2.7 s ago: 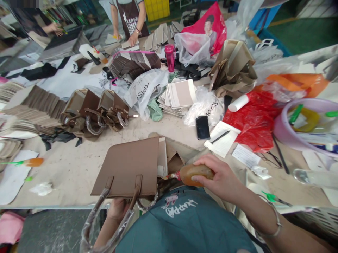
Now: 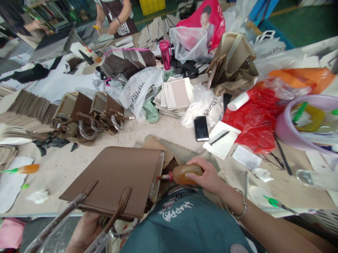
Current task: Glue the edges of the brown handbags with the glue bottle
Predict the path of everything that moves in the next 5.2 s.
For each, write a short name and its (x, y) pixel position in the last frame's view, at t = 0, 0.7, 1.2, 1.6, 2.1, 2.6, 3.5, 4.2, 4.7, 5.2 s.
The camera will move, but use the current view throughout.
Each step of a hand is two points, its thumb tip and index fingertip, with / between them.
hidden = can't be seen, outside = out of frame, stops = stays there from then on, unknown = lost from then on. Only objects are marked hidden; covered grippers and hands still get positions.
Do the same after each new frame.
brown handbag with plastic-wrapped handles: (119, 184) (114, 185) (122, 159) (134, 141) (134, 136) (136, 133) (137, 132) stops
amber glue bottle with red nozzle: (185, 175) (186, 162) (182, 163) (182, 165) (183, 167) (182, 167) (189, 153) (190, 153) (204, 137) (199, 139)
left hand: (112, 204)/(109, 189) (102, 207)/(96, 199) (114, 155)/(119, 151) (127, 133)/(133, 135) (131, 131)/(134, 129) (133, 127)/(135, 127) (135, 125)/(137, 124) (136, 123)/(137, 122) (135, 124)/(138, 122) (133, 123)/(138, 123)
right hand: (188, 173)/(189, 167) (187, 162)/(190, 157) (183, 168)/(183, 160) (186, 171)/(184, 164) (188, 173)/(185, 168) (188, 172)/(184, 169) (192, 158)/(192, 152) (194, 158)/(195, 151) (206, 147)/(215, 137) (200, 147)/(208, 138)

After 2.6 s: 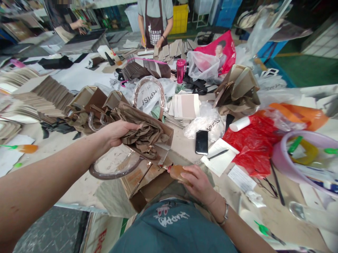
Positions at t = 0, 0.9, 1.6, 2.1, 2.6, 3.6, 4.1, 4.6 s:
brown handbag with plastic-wrapped handles: (145, 134) (146, 133) (147, 131) (147, 133) (148, 133) (149, 132) (150, 130) (151, 128)
amber glue bottle with red nozzle: (180, 174) (188, 161) (189, 162) (206, 148) (201, 149) (200, 146) (198, 149) (194, 153)
right hand: (185, 180)/(182, 176) (190, 167)/(191, 161) (192, 168)/(195, 161) (206, 157)/(217, 150) (201, 157)/(209, 150) (200, 155)/(206, 148) (197, 157)/(203, 149) (195, 160)/(198, 153)

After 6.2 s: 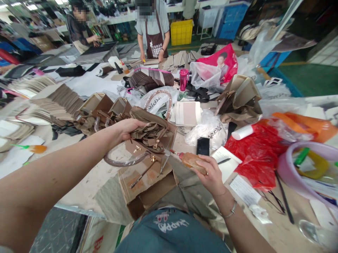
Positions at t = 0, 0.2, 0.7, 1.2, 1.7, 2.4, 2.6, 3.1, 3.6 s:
amber glue bottle with red nozzle: (192, 162) (194, 160) (189, 164) (188, 165) (188, 165) (188, 166) (189, 167) (186, 169) (187, 170)
right hand: (195, 169)/(197, 163) (196, 167)/(200, 161) (192, 170)/(194, 164) (191, 170)/(193, 164) (192, 171)/(193, 165) (190, 170)/(192, 164) (191, 169)/(194, 163) (189, 171)/(192, 166) (190, 174)/(193, 168)

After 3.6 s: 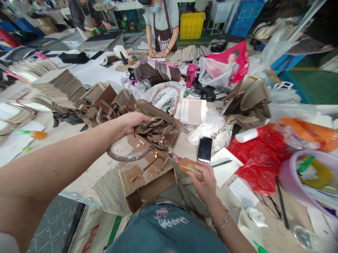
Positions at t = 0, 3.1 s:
brown handbag with plastic-wrapped handles: (157, 129) (129, 175)
amber glue bottle with red nozzle: (190, 168) outside
left hand: (158, 121)/(159, 119) (116, 240)/(125, 239)
right hand: (192, 172)/(195, 166) (144, 186)/(144, 186)

